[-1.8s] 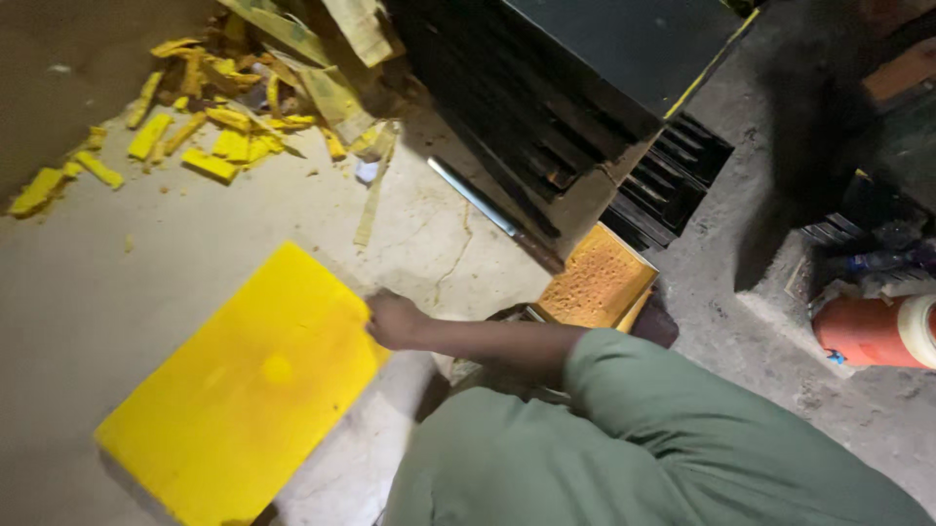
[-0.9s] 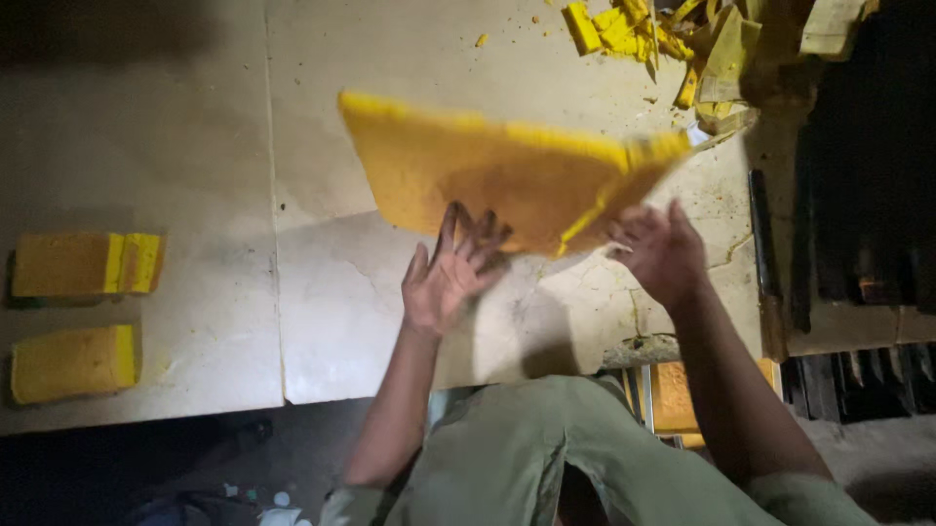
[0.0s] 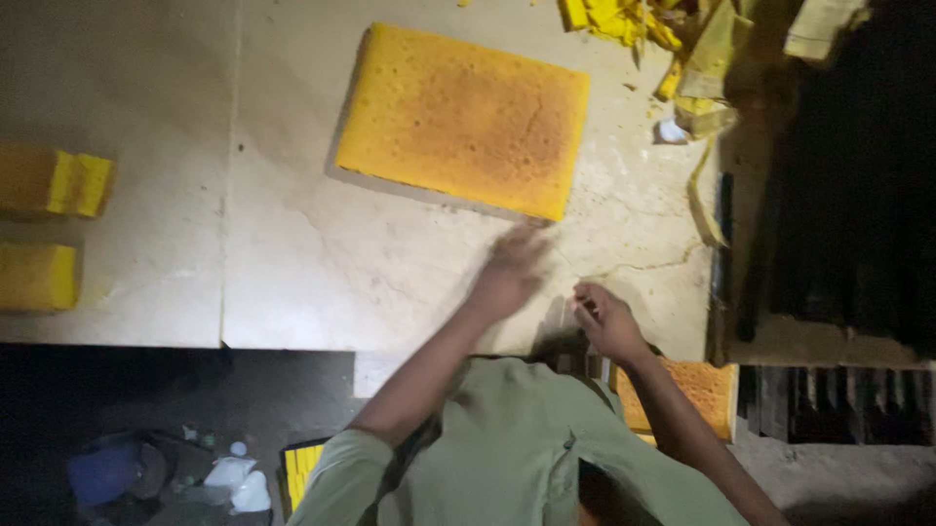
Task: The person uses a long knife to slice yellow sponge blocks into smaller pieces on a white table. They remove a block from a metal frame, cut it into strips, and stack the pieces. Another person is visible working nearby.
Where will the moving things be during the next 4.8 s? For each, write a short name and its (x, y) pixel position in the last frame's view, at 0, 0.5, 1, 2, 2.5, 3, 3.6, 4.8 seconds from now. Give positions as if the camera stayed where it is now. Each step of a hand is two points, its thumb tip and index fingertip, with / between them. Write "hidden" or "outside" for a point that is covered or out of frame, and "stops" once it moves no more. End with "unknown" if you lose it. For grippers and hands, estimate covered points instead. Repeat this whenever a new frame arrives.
large yellow sponge cake slab: (464, 121) (465, 117) (464, 187) (464, 242) stops
long knife with wooden handle: (721, 266) (721, 266) (721, 266) (716, 309) (483, 194) (473, 194) (477, 192) (469, 235)
left hand: (538, 278)/(546, 239) (404, 95)/(395, 51) (415, 141)/(400, 104) (379, 326)/(347, 267) (382, 319)/(354, 252) (392, 325)/(371, 251) (441, 328)/(442, 257) (444, 318)/(444, 249)
right hand: (576, 309)/(579, 293) (554, 111)/(579, 77) (530, 153)/(554, 122) (677, 359)/(694, 341) (472, 261)/(491, 237) (465, 261)/(480, 242) (458, 262)/(482, 245) (464, 295)/(480, 268)

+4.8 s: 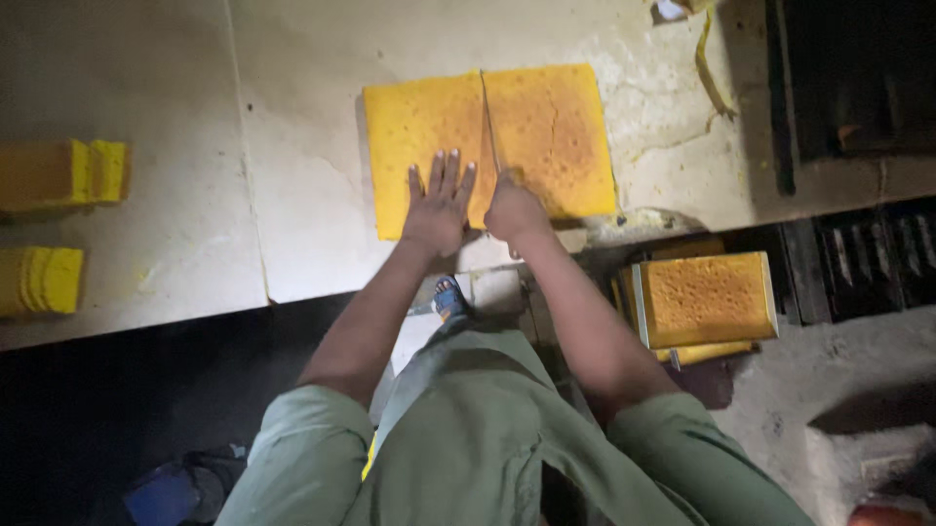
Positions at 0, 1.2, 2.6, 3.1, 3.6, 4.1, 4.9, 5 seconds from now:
long knife with wooden handle: (491, 146) (417, 72) (453, 262) (548, 89) (551, 84) (556, 120) (591, 200) (602, 192)
left hand: (482, 236)/(469, 165) (427, 249)/(410, 184) (432, 241)/(410, 175) (432, 250)/(411, 181) (530, 241)/(530, 177) (538, 224)/(530, 168) (455, 196)/(448, 155) (410, 190)/(393, 150)
right hand: (497, 208)/(507, 181) (436, 174)/(450, 155) (464, 303)/(472, 283) (549, 182)/(558, 162) (538, 183)/(564, 147) (549, 193)/(556, 166) (573, 271)/(585, 265) (574, 267)/(583, 260)

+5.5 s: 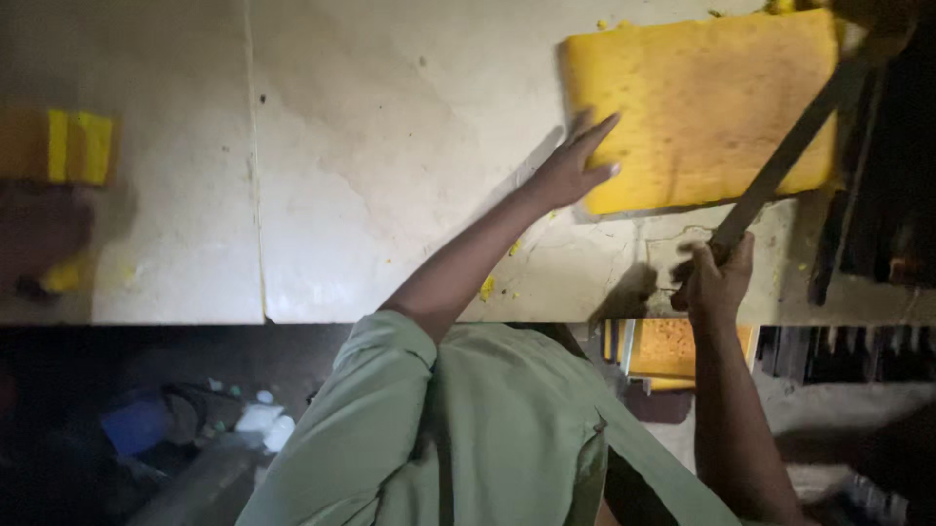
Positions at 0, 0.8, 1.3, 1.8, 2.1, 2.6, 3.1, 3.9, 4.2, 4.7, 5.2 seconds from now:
large yellow sponge cake slab: (702, 111) (745, 145) stops
long knife with wooden handle: (775, 168) (378, 202) outside (681, 176) (605, 177) (579, 270) (560, 220) (578, 268) (613, 311) (561, 254) (501, 126)
rectangular yellow sponge cake strip: hidden hidden hidden (631, 148) (500, 237) (476, 254) (466, 271) (466, 271) (466, 271) (457, 207) (458, 208)
short yellow cake trimming: hidden hidden hidden hidden hidden hidden hidden (556, 258) (610, 168) (621, 125) (621, 125)
left hand: (619, 169)/(616, 105) (298, 259)/(268, 245) (453, 54)/(441, 4) (615, 118)/(624, 61) (444, 228)/(416, 186) (550, 252)/(546, 210) (545, 263)/(543, 216) (536, 291)/(538, 263) (555, 263)/(570, 224) (494, 152)/(474, 113) (485, 166)/(487, 121)
right hand: (691, 247)/(704, 242) (436, 192)/(422, 179) (715, 22)/(740, 9) (646, 249)/(665, 238) (589, 264)/(591, 249) (571, 352)/(583, 343) (556, 310)/(567, 284) (554, 352)/(572, 339) (591, 379)/(615, 362) (550, 330)/(566, 313) (486, 220)/(504, 198)

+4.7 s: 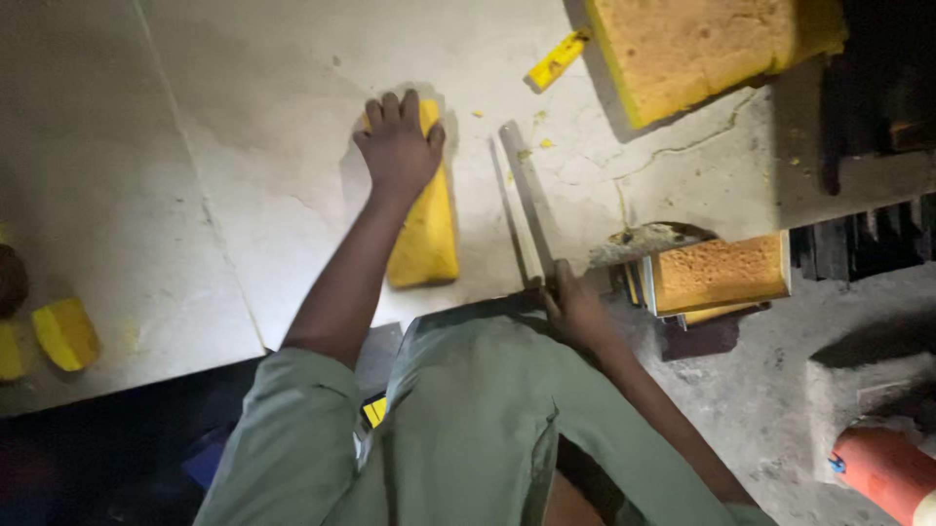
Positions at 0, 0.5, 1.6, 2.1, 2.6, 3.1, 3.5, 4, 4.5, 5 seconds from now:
long knife with wooden handle: (535, 212) (431, 100) (448, 168) (474, 314) (506, 239) (525, 71) (524, 80) (554, 216) (531, 171) (537, 230)
rectangular yellow sponge cake strip: (414, 193) (413, 193) (413, 193) (413, 193) (392, 146) (316, 26) (342, 85) (460, 249) stops
long thin yellow cake trimming: hidden hidden hidden (449, 205) (468, 175) (480, 11) outside hidden hidden hidden
left hand: (438, 127)/(407, 93) (432, 145)/(420, 98) (439, 245)/(430, 201) (439, 235)/(429, 191) (418, 241)/(438, 215) (359, 59)/outside (396, 106)/(356, 10) (508, 275)/(507, 201) (525, 225)/(509, 184) (528, 231)/(510, 192)
right hand: (542, 291)/(555, 270) (442, 199)/(455, 171) (452, 260)/(466, 233) (482, 383)/(491, 353) (507, 298)/(524, 280) (581, 114)/(597, 125) (540, 154)/(549, 146) (581, 299)/(584, 284) (552, 261)/(554, 237) (559, 321)/(568, 288)

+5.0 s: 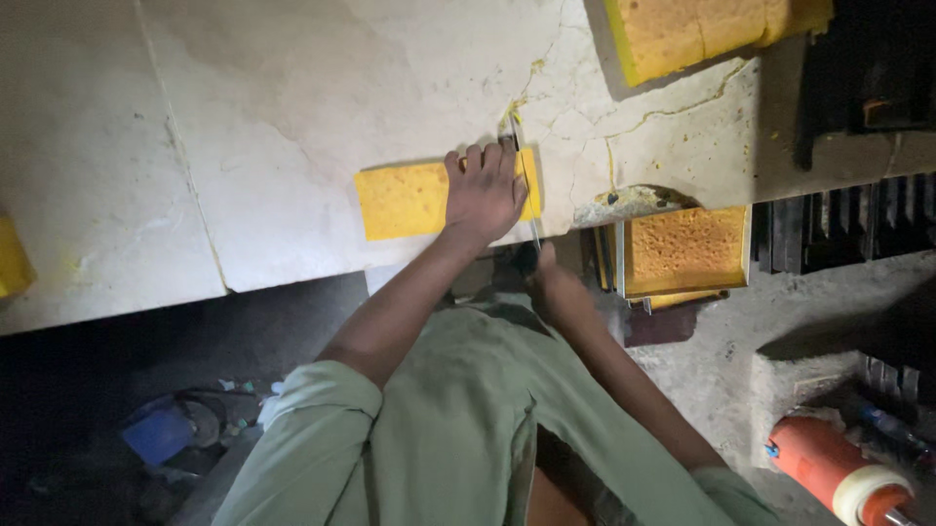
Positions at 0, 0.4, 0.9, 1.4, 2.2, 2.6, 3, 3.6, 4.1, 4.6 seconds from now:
long knife with wooden handle: (525, 190) (522, 176) (506, 120) (507, 151) (493, 138) (496, 155) (511, 230) (501, 227) (475, 157) (465, 128)
left hand: (519, 184)/(504, 144) (514, 177)/(502, 132) (506, 178)/(492, 127) (503, 180)/(490, 132) (491, 178)/(476, 135) (490, 179)/(474, 134) (485, 181)/(470, 139) (477, 180)/(462, 134) (469, 178)/(452, 135) (467, 181)/(447, 132)
right hand: (540, 283)/(552, 251) (539, 276)/(548, 226) (528, 231)/(532, 196) (523, 244)/(532, 214) (509, 252)/(517, 213) (508, 251)/(519, 214) (520, 325)/(536, 280) (501, 328)/(520, 267) (485, 272)/(502, 223) (473, 241)/(487, 198)

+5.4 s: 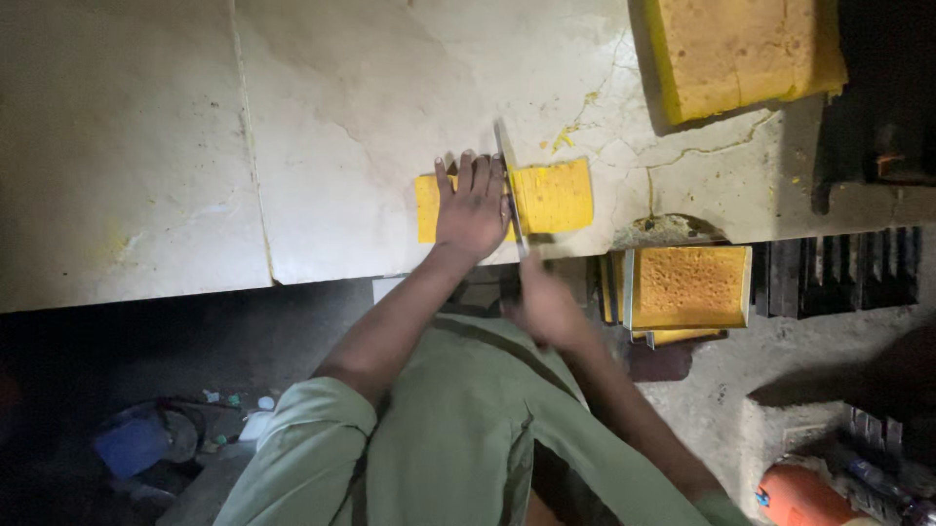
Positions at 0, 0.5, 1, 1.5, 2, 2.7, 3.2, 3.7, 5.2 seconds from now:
long knife with wooden handle: (513, 202) (501, 151) (502, 195) (513, 259) (486, 156) (481, 156) (483, 172) (484, 242) (474, 257)
left hand: (503, 201)/(491, 159) (500, 197)/(489, 153) (496, 201)/(483, 157) (491, 202)/(480, 157) (485, 199)/(475, 157) (478, 202)/(466, 160) (472, 196)/(461, 155) (464, 198)/(456, 155) (455, 204)/(447, 162)
right hand: (513, 307)/(540, 257) (497, 257)/(523, 204) (503, 293)/(525, 247) (503, 356)/(527, 298) (484, 266)/(505, 228) (479, 266)/(499, 231) (482, 275)/(501, 233) (487, 344)/(505, 291) (466, 353)/(490, 301)

